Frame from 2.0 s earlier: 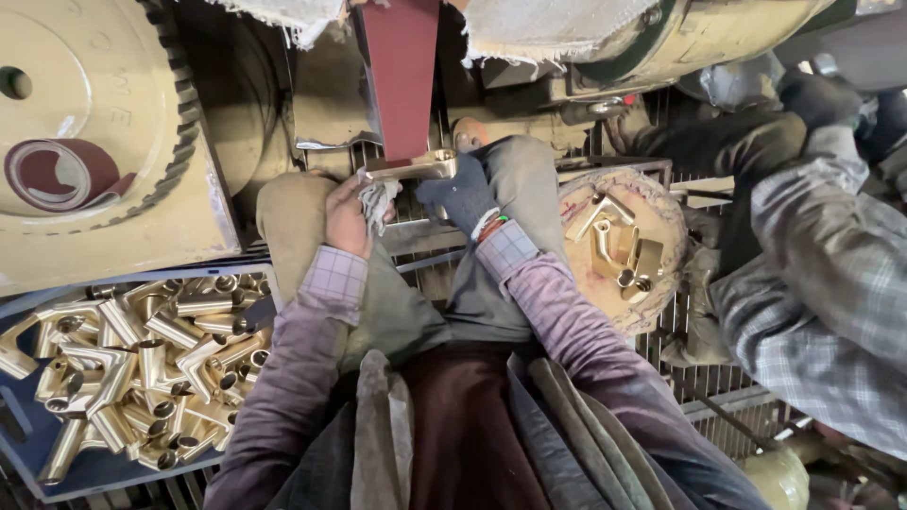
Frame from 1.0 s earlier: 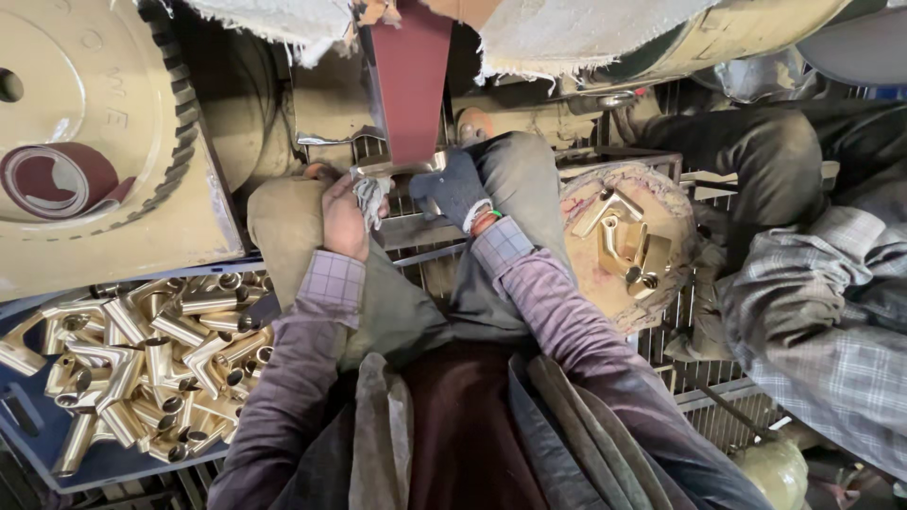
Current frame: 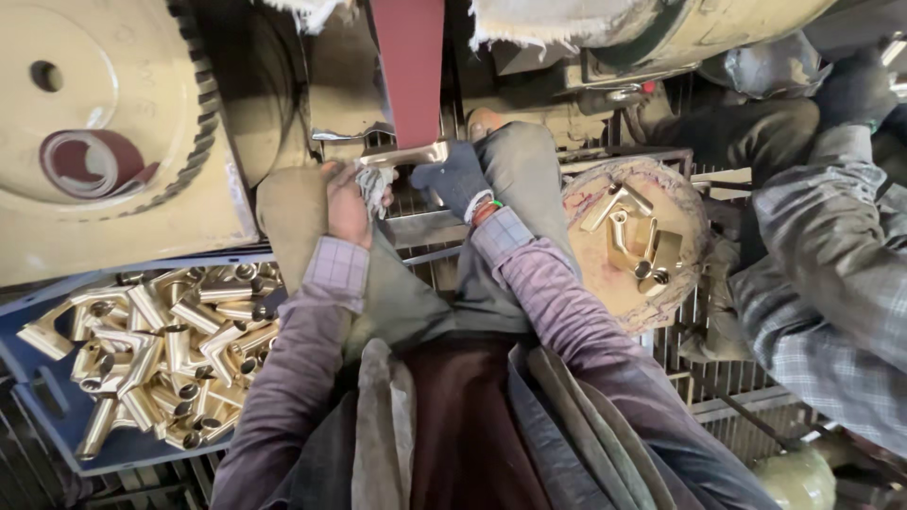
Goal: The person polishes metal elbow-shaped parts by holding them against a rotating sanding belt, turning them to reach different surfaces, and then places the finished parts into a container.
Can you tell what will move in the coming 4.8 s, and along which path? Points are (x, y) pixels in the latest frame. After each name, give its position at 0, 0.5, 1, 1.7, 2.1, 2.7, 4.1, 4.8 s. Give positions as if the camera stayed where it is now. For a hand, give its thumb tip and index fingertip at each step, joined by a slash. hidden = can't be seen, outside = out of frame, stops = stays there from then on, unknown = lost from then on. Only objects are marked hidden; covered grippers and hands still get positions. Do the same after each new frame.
brass elbow part: (407, 154) (447, 281) (463, 317) (456, 184) (429, 138) (418, 136) (431, 134) (424, 133)
crumpled grey rag: (374, 187) (407, 287) (417, 325) (418, 223) (394, 172) (384, 171) (401, 168) (394, 171)
left hand: (362, 176)/(377, 165) (401, 247)/(426, 230) (412, 285)/(441, 271) (406, 195)/(419, 178) (383, 146)/(396, 141) (372, 158)/(386, 145) (387, 158)/(402, 144) (381, 160)/(397, 146)
right hand: (416, 177)/(415, 170) (445, 336)/(447, 285) (463, 360)/(460, 318) (467, 224)/(464, 203) (436, 170)/(437, 152) (425, 160)/(427, 154) (436, 155)/(441, 156) (431, 158)/(436, 162)

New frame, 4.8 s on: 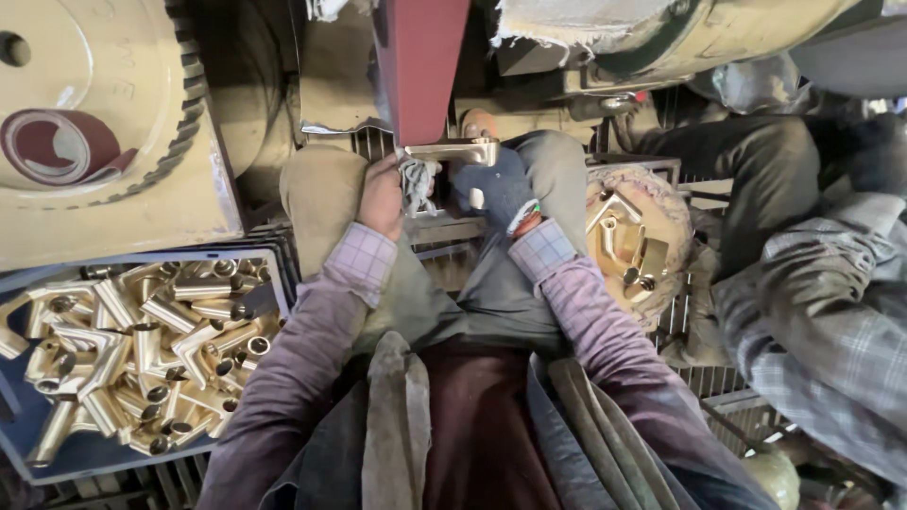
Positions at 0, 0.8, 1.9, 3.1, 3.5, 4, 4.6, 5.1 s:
brass elbow part: (453, 152) (463, 154) (472, 274) (453, 167) (448, 164) (445, 170) stops
crumpled grey rag: (418, 186) (423, 181) (439, 259) (425, 162) (423, 159) (418, 160) stops
left hand: (406, 173)/(425, 161) (417, 169)/(437, 161) (443, 224)/(464, 215) (419, 157)/(434, 155) (417, 157)/(433, 162) (421, 156)/(436, 155) (413, 159)/(426, 162) (414, 170)/(422, 170)
right hand: (458, 178)/(463, 182) (472, 190)/(473, 189) (452, 338)/(457, 302) (433, 192)/(433, 189) (435, 181)/(434, 186) (430, 193)/(430, 198) stops

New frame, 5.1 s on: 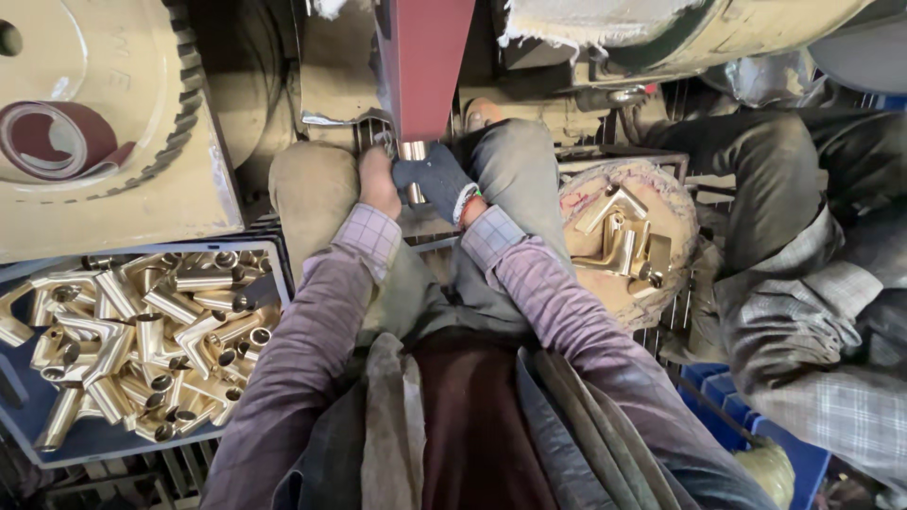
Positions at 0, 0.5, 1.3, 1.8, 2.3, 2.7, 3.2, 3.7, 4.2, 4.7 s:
brass elbow part: (412, 153) (411, 150) (428, 184) (472, 279) (431, 176) (427, 147) (422, 152) (414, 143) stops
crumpled grey rag: (384, 143) (382, 141) (397, 188) (437, 285) (398, 173) (395, 145) (392, 148) (385, 139) (379, 157) (382, 148)
left hand: (387, 152)/(396, 151) (395, 149)/(399, 140) (398, 167)/(414, 157) (439, 269)/(453, 248) (396, 155)/(413, 150) (393, 137)/(409, 127) (393, 142)/(408, 139) (383, 138)/(402, 134) (378, 143)/(392, 136) (387, 143)/(397, 136)
right hand: (397, 169)/(400, 177) (395, 173)/(399, 175) (423, 242)/(424, 228) (459, 329)/(454, 281) (416, 229)/(415, 220) (406, 182)/(403, 179) (405, 185)/(406, 181) (400, 176)/(400, 179) (396, 187)/(400, 178) (402, 186)/(406, 185)

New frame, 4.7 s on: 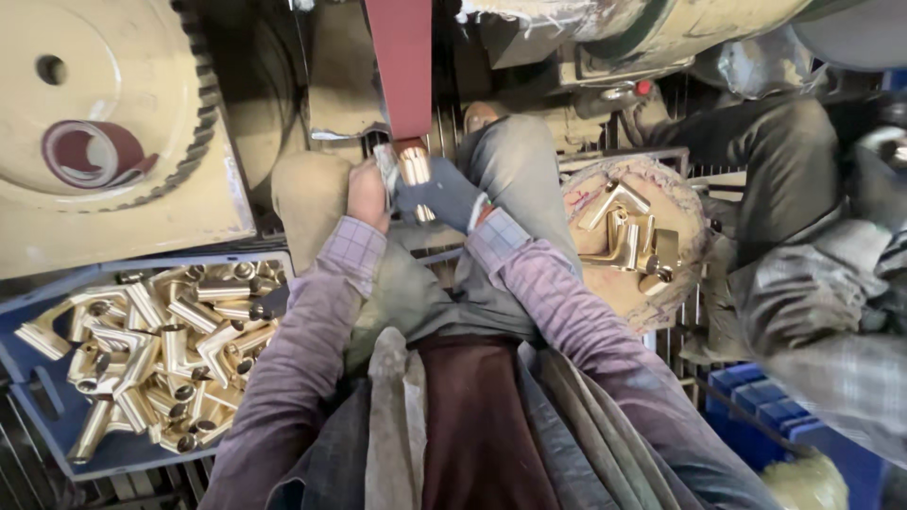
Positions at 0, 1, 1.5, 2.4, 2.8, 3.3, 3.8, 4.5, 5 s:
brass elbow part: (412, 166) (439, 213) (420, 159) (419, 164) (414, 247) (368, 324) (240, 375) (278, 295) (278, 295)
crumpled grey rag: (385, 169) (416, 216) (407, 155) (401, 161) (388, 250) (354, 368) (230, 404) (257, 323) (307, 332)
left hand: (389, 164)/(399, 157) (414, 197)/(426, 180) (409, 134)/(424, 132) (401, 141)/(413, 144) (385, 241)/(393, 218) (341, 331)/(366, 318) (244, 381)/(238, 388) (260, 306)/(257, 315) (298, 318)/(303, 306)
right hand: (401, 201)/(406, 201) (459, 234)/(462, 217) (432, 190)/(434, 177) (436, 191)/(434, 182) (433, 247)/(413, 226) (347, 389)/(308, 335) (328, 384)/(307, 354) (325, 385)/(303, 359) (328, 392)/(301, 360)

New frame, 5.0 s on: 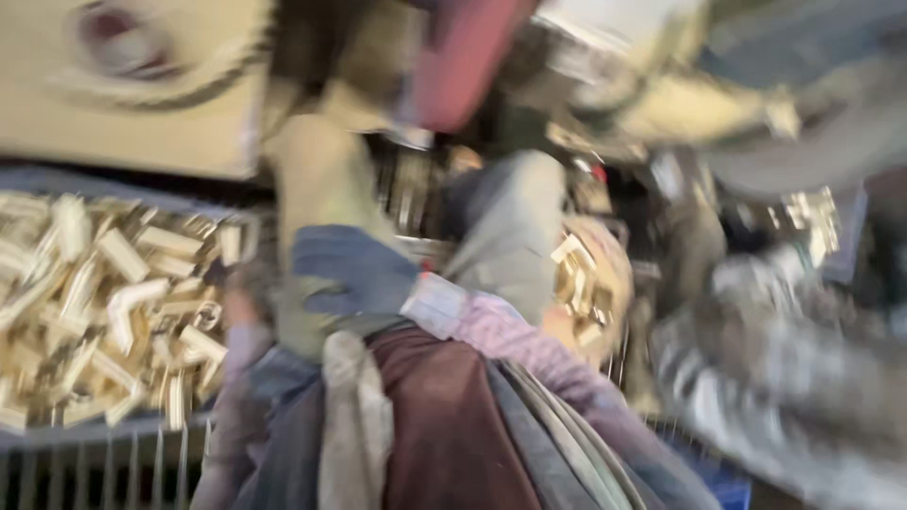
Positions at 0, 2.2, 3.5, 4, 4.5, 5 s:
brass elbow part: (571, 248) (557, 265) (498, 245) (476, 207) (466, 156) (459, 152)
crumpled grey rag: (255, 283) hidden (393, 225) (420, 231) (421, 169) (421, 167)
left hand: (252, 266)/(259, 256) (433, 144)/(439, 121) (382, 205)/(400, 206) (423, 203)/(444, 203) (425, 144)/(442, 151) (419, 143)/(433, 148)
right hand: (309, 310)/(296, 267) (586, 258)/(584, 255) (500, 274)/(522, 245) (473, 234)/(485, 208) (467, 175)/(471, 158) (462, 167)/(463, 159)

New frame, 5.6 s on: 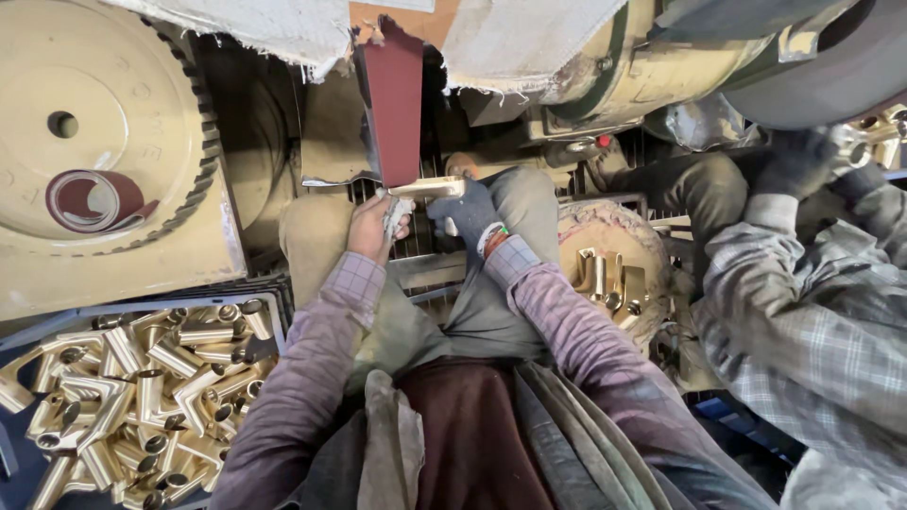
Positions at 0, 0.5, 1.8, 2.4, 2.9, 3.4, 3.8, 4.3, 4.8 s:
brass elbow part: (428, 188) (427, 188) (422, 190) (419, 190) (409, 188) (401, 195) (412, 188) (404, 193) (403, 196)
crumpled grey rag: (397, 215) (396, 215) (391, 219) (388, 224) (380, 220) stops
left hand: (388, 195)/(402, 194) (386, 195)/(401, 193) (380, 199)/(395, 196) (377, 204)/(387, 200) (372, 196)/(381, 191) (371, 206)/(381, 202) stops
right hand: (432, 210)/(433, 196) (432, 208)/(430, 199) (429, 206)/(427, 191) (427, 209)/(424, 193) (424, 206)/(421, 191) (417, 211)/(417, 204) (421, 209)/(419, 195) (412, 211)/(412, 196) (413, 212)/(413, 205)

